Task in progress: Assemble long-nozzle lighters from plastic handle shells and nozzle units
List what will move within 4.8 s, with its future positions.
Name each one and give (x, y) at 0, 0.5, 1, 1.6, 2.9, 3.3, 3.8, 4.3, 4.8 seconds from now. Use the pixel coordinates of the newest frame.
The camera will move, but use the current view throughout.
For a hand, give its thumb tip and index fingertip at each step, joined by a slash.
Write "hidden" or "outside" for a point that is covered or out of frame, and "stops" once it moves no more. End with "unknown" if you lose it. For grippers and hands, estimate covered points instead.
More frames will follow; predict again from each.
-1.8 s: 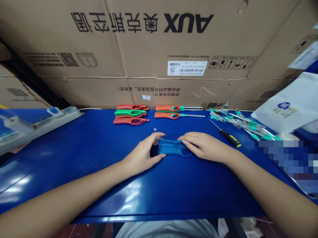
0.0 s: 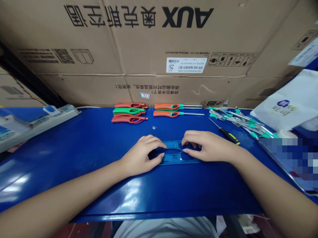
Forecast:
blue handle shell half: (173, 144) (175, 144) (173, 144) (167, 141) (167, 142) (173, 140) (163, 142) stops
blue handle shell half: (173, 157) (178, 158) (175, 156) (170, 154) (167, 153) (173, 154) (166, 157) (166, 157) (162, 156)
metal nozzle unit with wires: hidden hidden hidden (242, 108) (221, 104) (205, 115) (187, 138) (184, 139) (184, 141)
left hand: (163, 155)/(167, 150) (168, 167)/(178, 151) (165, 164)/(174, 153) (161, 160)/(169, 150) (210, 98)/(207, 98) (181, 149)/(182, 133) (161, 165)/(168, 151) (162, 163)/(168, 152) (159, 152)/(158, 148)
right hand: (186, 150)/(184, 148) (234, 117)/(237, 113) unknown

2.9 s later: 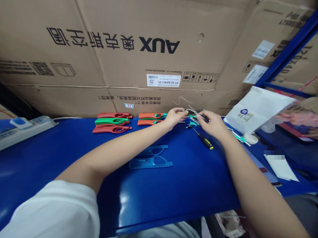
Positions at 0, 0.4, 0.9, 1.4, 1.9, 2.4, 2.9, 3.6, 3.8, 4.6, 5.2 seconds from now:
blue handle shell half: (151, 151) (154, 149) (135, 152) stops
blue handle shell half: (150, 163) (155, 163) (148, 166) (147, 166) (141, 166) stops
metal nozzle unit with wires: (196, 114) (181, 124) (165, 145) (163, 147) (162, 149) (162, 148) (162, 152) (162, 161) stops
left hand: (187, 108)/(186, 108) (160, 156)/(162, 142) (141, 175)/(149, 160) (142, 172)/(149, 161) (138, 161)/(136, 158) (136, 157)/(138, 151) (136, 156)/(136, 151) (138, 162)/(142, 162) (137, 162)/(142, 161) (138, 163)/(140, 164) (137, 163)/(139, 164)
right hand: (197, 117)/(197, 119) (179, 127)/(178, 132) (163, 146)/(161, 148) (162, 148)/(162, 150) (162, 150)/(162, 152) (163, 150)/(165, 154) (163, 153)/(165, 157) (164, 162)/(161, 164) (165, 161)/(162, 162) (165, 163)/(163, 163) (166, 163)/(166, 161)

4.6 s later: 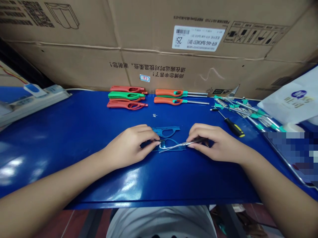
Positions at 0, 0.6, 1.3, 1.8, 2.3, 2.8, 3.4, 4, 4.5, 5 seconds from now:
metal nozzle unit with wires: (189, 143) (189, 144) (188, 142) (188, 144) (188, 143) (187, 144) (186, 147) stops
left hand: (159, 143)/(162, 143) (160, 143)/(162, 144) (159, 142)/(162, 142) (158, 141)/(161, 143) (159, 145)/(163, 141) (159, 146)/(163, 143) (159, 147)/(163, 145) (160, 149)/(164, 146) (159, 157)/(162, 147) (159, 158)/(161, 147)
right hand: (191, 146)/(188, 145) (193, 146)/(193, 144) (192, 144)/(189, 147) (190, 147)/(189, 148) (190, 145)/(185, 145) (190, 146)/(185, 146) (190, 148)/(186, 150) (192, 151)/(188, 153) (192, 151)/(189, 154) (190, 150)/(187, 150)

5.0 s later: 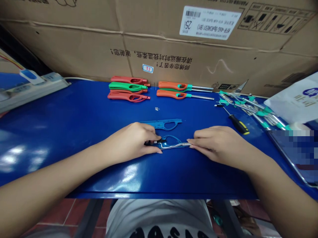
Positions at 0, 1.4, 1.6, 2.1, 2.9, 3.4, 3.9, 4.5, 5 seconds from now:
metal nozzle unit with wires: (188, 144) (186, 146) (169, 148) (174, 147) (178, 147) (185, 147) (187, 147) (188, 147) (180, 148)
left hand: (160, 152)/(162, 141) (166, 154)/(166, 143) (164, 149)/(166, 142) (160, 144)/(166, 142) (162, 144)/(166, 144) (162, 146)/(164, 148) (164, 146)/(167, 148) (161, 155)/(166, 141) (160, 152)/(170, 140)
right hand: (193, 145)/(189, 146) (188, 148)/(180, 147) (178, 154)/(175, 151) (178, 148)/(175, 148) (180, 154)/(180, 155) (181, 154)/(181, 150) (182, 155)/(182, 150) (182, 153)/(182, 149) (181, 145)/(178, 144)

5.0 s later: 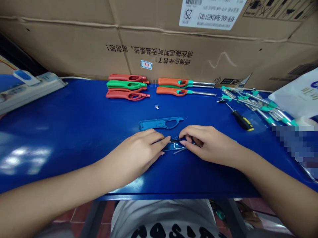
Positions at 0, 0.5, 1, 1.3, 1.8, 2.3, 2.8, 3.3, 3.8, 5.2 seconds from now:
blue handle shell half: (168, 146) (171, 147) (172, 147) (174, 146) (174, 146) (175, 143) (175, 143) (175, 141) stops
metal nozzle unit with wires: (182, 147) (185, 147) (184, 148) (184, 147) (188, 147) (203, 143) stops
small green plastic trigger: hidden hidden hidden hidden hidden hidden hidden (205, 105) (191, 110) (178, 138)
left hand: (162, 152)/(172, 139) (167, 152)/(177, 142) (166, 154)/(174, 146) (165, 152)/(177, 144) (165, 152)/(178, 144) (163, 149)/(179, 141) (162, 148)/(179, 142) (163, 148)/(177, 141) (164, 147)/(177, 140) (171, 147)/(178, 135)
right hand: (183, 144)/(180, 142) (182, 141)/(184, 143) (182, 142)/(184, 143) (181, 142)/(181, 142) (187, 137)/(184, 137) (225, 100)/(221, 95) (227, 103)/(224, 101) (211, 103)/(212, 103) (195, 116)/(190, 110) (183, 135)/(186, 140)

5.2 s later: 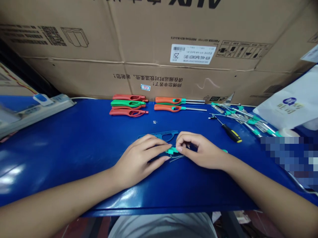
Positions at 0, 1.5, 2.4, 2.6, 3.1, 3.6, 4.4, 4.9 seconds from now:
blue handle shell half: (168, 153) (165, 156) (163, 157) (163, 157) (163, 157) (165, 157) stops
left hand: (167, 159)/(173, 148) (163, 161)/(171, 152) (161, 162)/(169, 154) (161, 161)/(169, 153) (160, 161)/(168, 154) (160, 161)/(175, 151) (155, 163)/(173, 154) (154, 165)/(173, 153)
right hand: (177, 147)/(180, 152) (180, 157)/(181, 159) (179, 158)/(178, 159) (180, 158)/(178, 159) (179, 159)/(177, 160) (177, 155)/(177, 156) (179, 151)/(179, 154) (185, 156)/(181, 160)

